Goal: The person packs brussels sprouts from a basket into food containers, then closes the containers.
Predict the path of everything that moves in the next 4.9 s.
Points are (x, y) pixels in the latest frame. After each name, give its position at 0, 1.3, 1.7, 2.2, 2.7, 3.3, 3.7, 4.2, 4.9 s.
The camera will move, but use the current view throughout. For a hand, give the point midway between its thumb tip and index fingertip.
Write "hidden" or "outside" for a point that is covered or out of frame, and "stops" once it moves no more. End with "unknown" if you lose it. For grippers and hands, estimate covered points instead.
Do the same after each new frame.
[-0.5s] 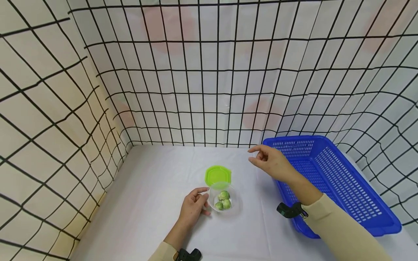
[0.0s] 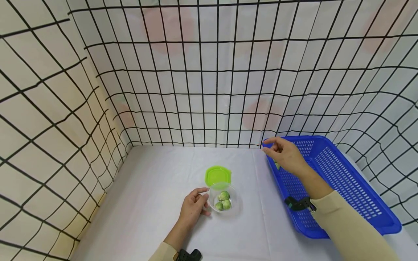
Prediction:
green and white brussels sprout: (282, 159) (282, 159) (282, 159) (282, 158) (282, 158) (283, 156) (281, 154) (278, 149) (275, 139)
right hand: (266, 146) (286, 154) (285, 157) (285, 158) (285, 159) (286, 156) (283, 154) (281, 149) (279, 138)

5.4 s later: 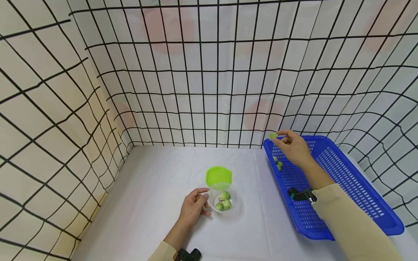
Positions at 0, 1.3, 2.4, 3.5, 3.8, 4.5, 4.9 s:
green and white brussels sprout: (273, 136) (237, 158) (224, 191) (217, 198) stops
right hand: (276, 136) (241, 159) (227, 188) (231, 178) (236, 172) (253, 158) (264, 151)

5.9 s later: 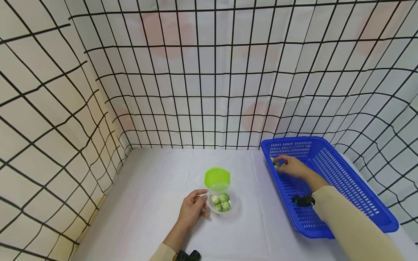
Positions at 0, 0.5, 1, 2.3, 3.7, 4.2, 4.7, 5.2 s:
pale green brussels sprout: (277, 165) (277, 166) (277, 166) (276, 153) (270, 147) (261, 149) (249, 157) (235, 175)
right hand: (277, 165) (277, 168) (278, 168) (279, 154) (273, 147) (265, 149) (252, 158) (237, 177)

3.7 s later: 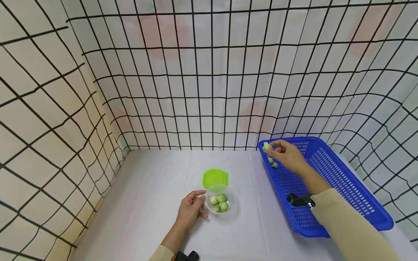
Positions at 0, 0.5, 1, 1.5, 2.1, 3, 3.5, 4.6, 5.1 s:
pale green brussels sprout: (267, 147) (258, 149) (246, 157) (233, 176) (229, 191) (228, 200) stops
right hand: (270, 148) (262, 150) (249, 159) (235, 177) (232, 192) (232, 186) (236, 176) (266, 149) (275, 151)

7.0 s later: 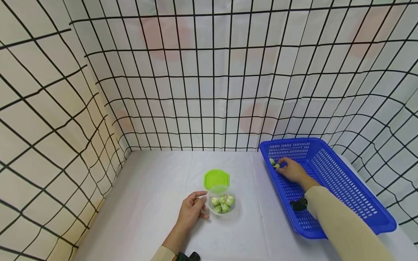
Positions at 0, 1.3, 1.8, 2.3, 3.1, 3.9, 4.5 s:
small brussels sprout: (277, 166) (278, 154) (272, 151) (269, 149) (249, 158) (229, 182) (220, 195)
right hand: (280, 166) (279, 154) (274, 152) (270, 150) (252, 160) (231, 184) (225, 187)

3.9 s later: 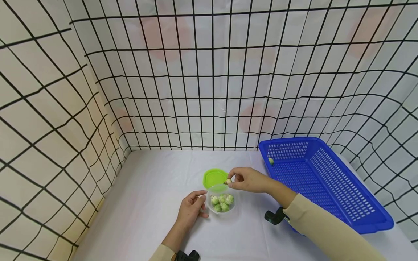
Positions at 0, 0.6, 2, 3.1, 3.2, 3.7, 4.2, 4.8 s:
small brussels sprout: (228, 181) (219, 194) stops
right hand: (231, 183) (225, 186) (243, 165) (273, 154) (274, 155) (279, 160) (275, 162) (275, 162)

